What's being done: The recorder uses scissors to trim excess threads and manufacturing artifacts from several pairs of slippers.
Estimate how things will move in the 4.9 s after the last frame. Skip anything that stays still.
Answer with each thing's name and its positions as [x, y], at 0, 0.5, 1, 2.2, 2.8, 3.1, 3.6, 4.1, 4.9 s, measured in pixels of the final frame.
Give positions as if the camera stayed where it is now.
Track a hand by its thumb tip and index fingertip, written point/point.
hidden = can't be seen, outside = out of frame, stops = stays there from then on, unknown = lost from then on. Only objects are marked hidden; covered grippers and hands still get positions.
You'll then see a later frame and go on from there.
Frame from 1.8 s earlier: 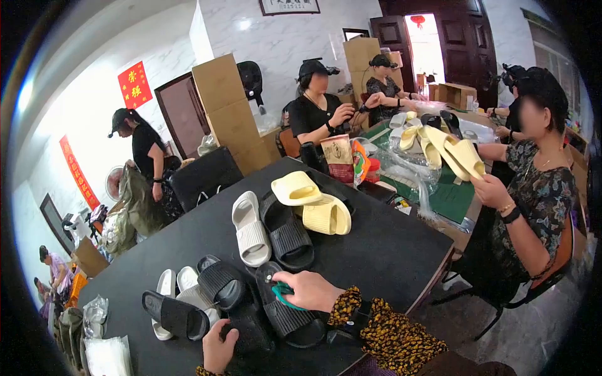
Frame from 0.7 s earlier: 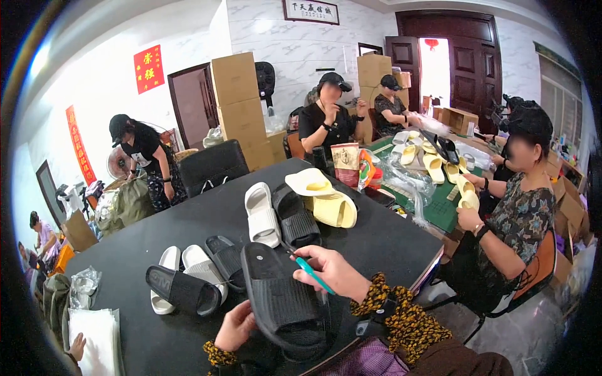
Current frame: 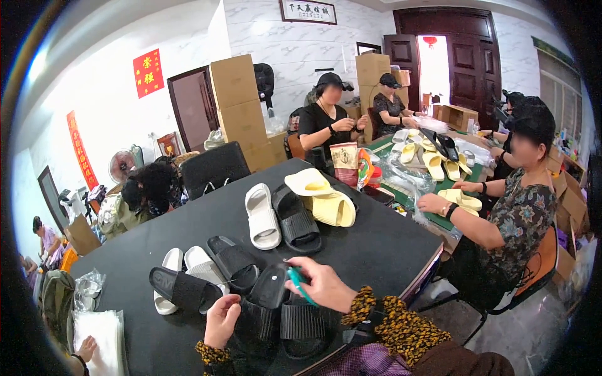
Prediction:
teal-handled scissors: [296, 280] [370, 310] [373, 315] [338, 339] [321, 344] [324, 339] [322, 332] [329, 315] [374, 284]
black ribbed slipper: [260, 315] [265, 307] [270, 301] [253, 328] [274, 333] [283, 335] [292, 353] [299, 349] [310, 348]
black ribbed slipper: [305, 320] [305, 320] [307, 309] [185, 332] [211, 336] [222, 331] [245, 326] [249, 326] [309, 308]
left hand: [238, 305]/[237, 297] [250, 304]/[247, 291] [292, 323]/[289, 304] [233, 362]/[198, 345] [262, 365]/[228, 349] [269, 364]/[238, 349] [282, 368]/[267, 351] [281, 369]/[266, 351] [309, 366]/[308, 337]
right hand: [287, 284]/[290, 264] [363, 316]/[362, 296] [368, 322]/[362, 306] [337, 351]/[326, 328] [325, 351]/[316, 331] [323, 349]/[317, 327] [323, 341]/[318, 318] [322, 326]/[322, 301] [364, 295]/[368, 272]

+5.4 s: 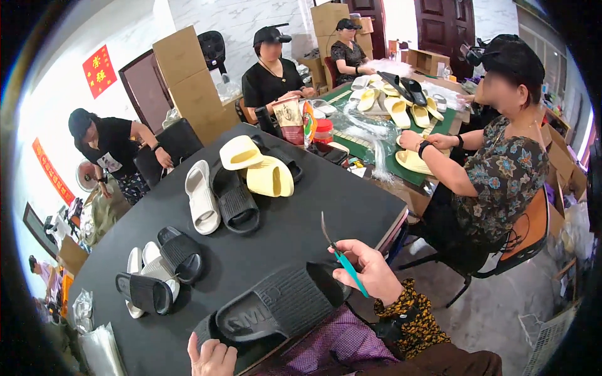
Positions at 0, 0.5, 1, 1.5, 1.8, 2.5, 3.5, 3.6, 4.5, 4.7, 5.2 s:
teal-handled scissors: [342, 260] [324, 251] [288, 251] [285, 259] [298, 256] [378, 195] [211, 289] [209, 295] [211, 304] [210, 303] [213, 290]
black ribbed slipper: [224, 340] [215, 339] [214, 341] [214, 339] [219, 335] [243, 235] stops
black ribbed slipper: [279, 304] [267, 306] [244, 307] [247, 309] [256, 304] [289, 229] stops
left hand: [227, 364]/[232, 347] [225, 366]/[186, 331] [229, 366]/[194, 330] [229, 364]/[198, 329] [231, 359]/[199, 329] [207, 324]/[190, 308] [194, 291]/[191, 292] [182, 294]/[183, 294] [176, 296]/[176, 288] [177, 295]/[176, 288] [187, 323]/[188, 317]
right hand: [334, 276]/[333, 247] [320, 267]/[315, 248] [288, 267]/[281, 252] [285, 275]/[279, 259] [294, 269]/[289, 257] [370, 198]/[377, 179] [209, 297]/[205, 291] [208, 305]/[203, 299] [204, 308]/[205, 313] [205, 308]/[206, 311] [207, 294]/[206, 295]

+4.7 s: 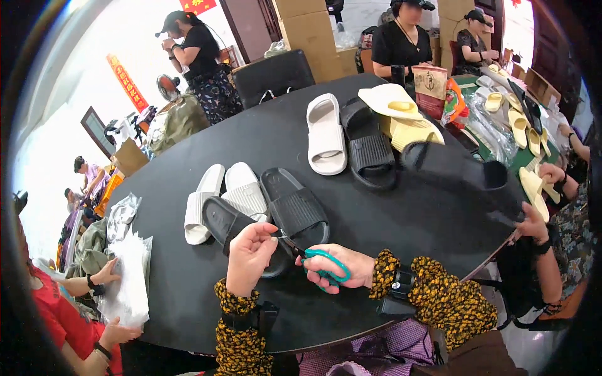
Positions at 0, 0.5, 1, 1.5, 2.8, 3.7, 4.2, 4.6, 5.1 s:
teal-handled scissors: [312, 258] [324, 244] [329, 239] [330, 245] [327, 232] [318, 239] [321, 240] [320, 257] [314, 262]
black ribbed slipper: [230, 228] [230, 228] [230, 228] [230, 228] [256, 242] [280, 323] [277, 321] [261, 262] [272, 259]
black ribbed slipper: [294, 207] [294, 207] [294, 207] [294, 207] [308, 216] [306, 282] [299, 278] [204, 266] [217, 260]
left hand: [273, 238]/[274, 229] [279, 278]/[283, 272] [242, 371]/[243, 366] outside/[242, 371] [275, 232]/[273, 202] [276, 294]/[263, 277] [267, 287]/[268, 281] [229, 264]/[214, 249] [245, 269]/[211, 257]
right hand: [306, 263]/[301, 266] [317, 247]/[310, 247] [320, 237]/[315, 240] [322, 247]/[316, 245] [319, 235]/[314, 233] [312, 249]/[306, 237] [314, 250]/[309, 238] [312, 267]/[306, 240] [315, 269]/[309, 249]

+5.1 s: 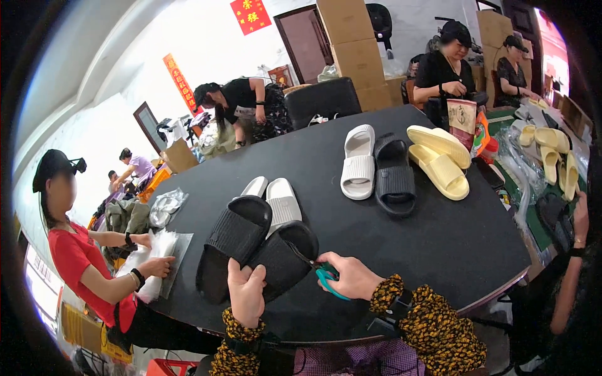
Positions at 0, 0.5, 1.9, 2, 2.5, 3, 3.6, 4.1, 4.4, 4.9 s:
teal-handled scissors: [323, 274] [323, 264] [409, 202] [406, 204] [400, 211] [407, 210] [376, 229] [367, 233] [369, 225] [419, 205]
black ribbed slipper: [282, 259] [280, 285] [280, 275] [278, 278] [285, 292] [279, 288] [270, 290] [273, 289] [279, 290] [332, 268]
black ribbed slipper: [232, 243] [255, 242] [340, 243] [343, 247] [339, 258] [346, 254] [325, 267] [327, 269] [333, 265] [386, 250]
left hand: [261, 266]/[237, 252] [280, 282]/[268, 275] [273, 304]/[289, 296] [275, 304]/[289, 297] [278, 304]/[279, 285] [278, 299]/[270, 276] [267, 289]/[259, 272] [270, 288]/[264, 269] [278, 314]/[264, 269] [326, 293]/[323, 246]
right hand: [322, 279]/[321, 262] [321, 272]/[324, 251] [398, 211]/[398, 194] [397, 214]/[396, 197] [391, 221]/[390, 207] [397, 217]/[396, 204] [367, 236]/[367, 223] [359, 241]/[362, 231] [362, 229]/[371, 216] [407, 199]/[426, 182]

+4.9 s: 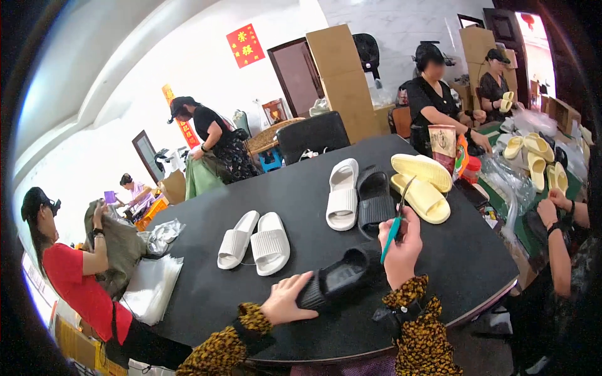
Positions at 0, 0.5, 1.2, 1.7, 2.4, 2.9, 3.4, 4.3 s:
teal-handled scissors: [394, 228] [378, 234] [337, 264] [329, 267] [318, 304] [318, 313] stops
black ribbed slipper: [318, 290] [402, 249] [372, 257] [372, 257] [372, 257] [372, 257] [372, 257] hidden
black ribbed slipper: [362, 270] [423, 222] [414, 241] [414, 241] [414, 241] [414, 241] [414, 241] hidden
white ribbed slipper: [237, 241] [237, 241] [237, 241] [254, 290] [262, 296] stops
white ribbed slipper: [270, 243] [270, 243] [270, 243] [288, 273] stops
left hand: [316, 314]/[311, 271] [374, 261]/[374, 233] [254, 271]/[254, 266] [285, 309]/[289, 306] [266, 312]/[272, 311] [261, 308]/[269, 309] stops
right hand: [383, 224]/[400, 207] [367, 235]/[381, 216] [331, 267]/[335, 246] [320, 273]/[322, 260] [313, 311]/[307, 308] [311, 319]/[308, 321] [312, 319]/[310, 322] [307, 316]/[308, 318]

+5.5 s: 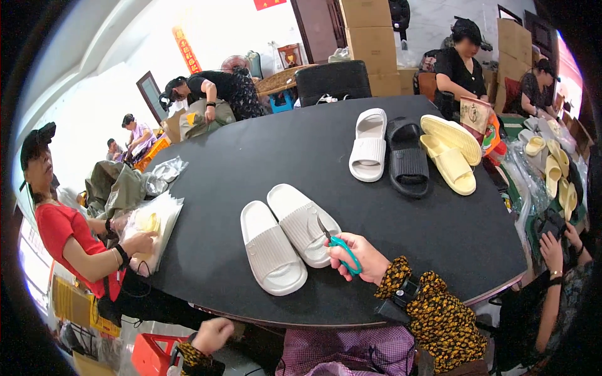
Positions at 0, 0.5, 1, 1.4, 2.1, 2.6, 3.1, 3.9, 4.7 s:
teal-handled scissors: [338, 246] [340, 242] [341, 237] [332, 255] [329, 254] [335, 243] [355, 228] [416, 189] [416, 196]
white ribbed slipper: [272, 248] [269, 249] [280, 264] [278, 244] [289, 244] [288, 261] [296, 263] [285, 271] [282, 255]
white ribbed slipper: [304, 224] [304, 224] [292, 218] [236, 214] [251, 213] [268, 211] [281, 211] [331, 188] [349, 225]
left hand: [229, 328]/[230, 327] [265, 233]/[263, 222] [279, 238]/[280, 232] [251, 236]/[244, 222] [272, 245]/[260, 226] [285, 260]/[277, 238] [290, 259]/[282, 238] [281, 259]/[287, 233] [272, 272]/[262, 230]
right hand: [327, 250]/[325, 248] [330, 244]/[328, 242] [333, 242]/[329, 237] [325, 262]/[325, 239] [324, 260]/[326, 242] [333, 251]/[338, 226] [346, 229]/[355, 207] [404, 189]/[410, 174] [405, 199]/[406, 188]

